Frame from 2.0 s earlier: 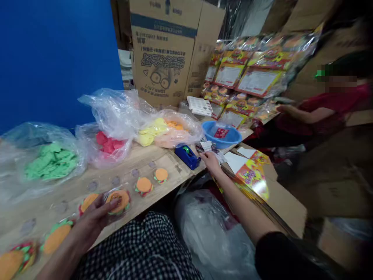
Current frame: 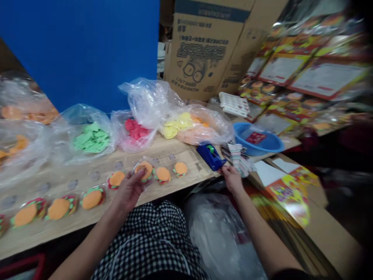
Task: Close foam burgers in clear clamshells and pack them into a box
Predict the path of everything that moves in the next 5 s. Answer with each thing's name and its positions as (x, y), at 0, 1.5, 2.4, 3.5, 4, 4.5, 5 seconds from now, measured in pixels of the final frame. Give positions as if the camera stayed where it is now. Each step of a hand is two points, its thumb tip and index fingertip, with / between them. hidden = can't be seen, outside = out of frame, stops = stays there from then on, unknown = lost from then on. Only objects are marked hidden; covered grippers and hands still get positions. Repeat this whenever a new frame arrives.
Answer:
foam burger in clear clamshell: (144, 171) (73, 207) hidden outside stops
foam burger in clear clamshell: (61, 208) (61, 208) (61, 208) (61, 208) (71, 213) (78, 223) (81, 236)
left hand: (144, 172)/(141, 170) (58, 213)/(63, 206) unknown

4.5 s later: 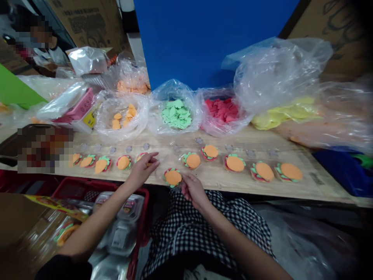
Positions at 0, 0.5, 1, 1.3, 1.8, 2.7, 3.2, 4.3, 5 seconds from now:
foam burger in clear clamshell: (173, 177) (180, 187) (188, 196) (189, 188) (198, 190) (206, 198) (210, 200) (211, 194) (231, 226)
left hand: (159, 163)/(158, 156) (173, 183)/(175, 174) (185, 192)/(189, 189) (183, 185)/(189, 182) (196, 190)/(200, 185) (217, 206)/(212, 193) (224, 208)/(215, 194) (236, 202)/(221, 187) (259, 251)/(245, 211)
right hand: (183, 174)/(183, 182) (189, 182)/(191, 190) (204, 190)/(203, 193) (221, 212)/(213, 209) (221, 211)/(212, 209) (216, 217)/(212, 190) (216, 217)/(210, 193) (238, 193)/(236, 201) (241, 221)/(241, 228)

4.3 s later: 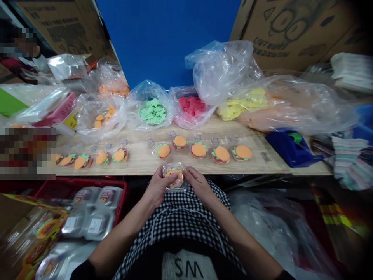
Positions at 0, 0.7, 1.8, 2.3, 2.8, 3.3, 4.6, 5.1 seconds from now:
foam burger in clear clamshell: (174, 177) (190, 201) (193, 208) (200, 221) (200, 223) (201, 222) (197, 222) (197, 224)
left hand: (179, 176)/(175, 168) (198, 213)/(196, 186) (196, 209)/(190, 198) (204, 219)/(203, 212) (201, 214)/(205, 215) (201, 215)/(205, 217) (196, 213)/(200, 214) (200, 215)/(202, 212)
right hand: (185, 171)/(187, 178) (187, 192)/(190, 199) (205, 200)/(207, 210) (203, 213)/(210, 218) (204, 218)/(212, 224) (205, 220)/(211, 225) (200, 214)/(205, 220) (199, 213)/(205, 220)

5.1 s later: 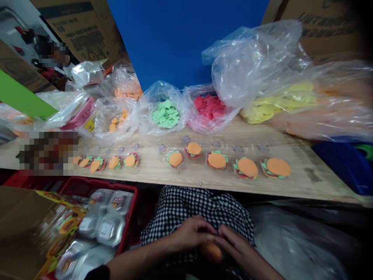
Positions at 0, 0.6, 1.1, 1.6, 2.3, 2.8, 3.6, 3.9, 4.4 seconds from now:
foam burger in clear clamshell: (211, 250) (212, 247) (215, 253) (224, 247) (232, 248) (229, 242) (231, 248) (233, 257) (240, 239)
left hand: (216, 241)/(218, 236) (218, 236)/(218, 235) (221, 240)/(222, 242) (218, 231)/(215, 230) (234, 235)/(230, 225) (233, 251)/(231, 232) (229, 232)/(227, 229) (231, 240)/(231, 242) (238, 238)/(233, 223)
right hand: (214, 236)/(221, 246) (221, 235)/(227, 245) (223, 245)/(231, 256) (237, 245)/(240, 254) (242, 241)/(245, 249) (234, 237)/(239, 241) (241, 242)/(245, 250) (234, 246)/(241, 256) (249, 233)/(251, 244)

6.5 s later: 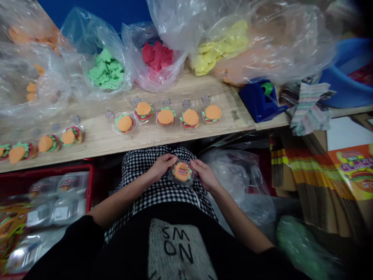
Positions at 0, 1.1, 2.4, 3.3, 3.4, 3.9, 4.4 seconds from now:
foam burger in clear clamshell: (182, 172) (172, 183) (173, 184) (174, 176) (174, 177) (170, 164) (139, 125)
left hand: (180, 158)/(178, 161) (168, 178)/(169, 176) (176, 194)/(182, 175) (176, 184)/(184, 175) (176, 183)/(183, 175) (168, 162)/(168, 150) (137, 121)/(128, 115)
right hand: (191, 160)/(195, 168) (179, 179)/(184, 182) (179, 177)/(182, 181) (273, 95)/(284, 96) (279, 90)/(285, 95) (284, 105)/(281, 112) (207, 132)/(208, 120)

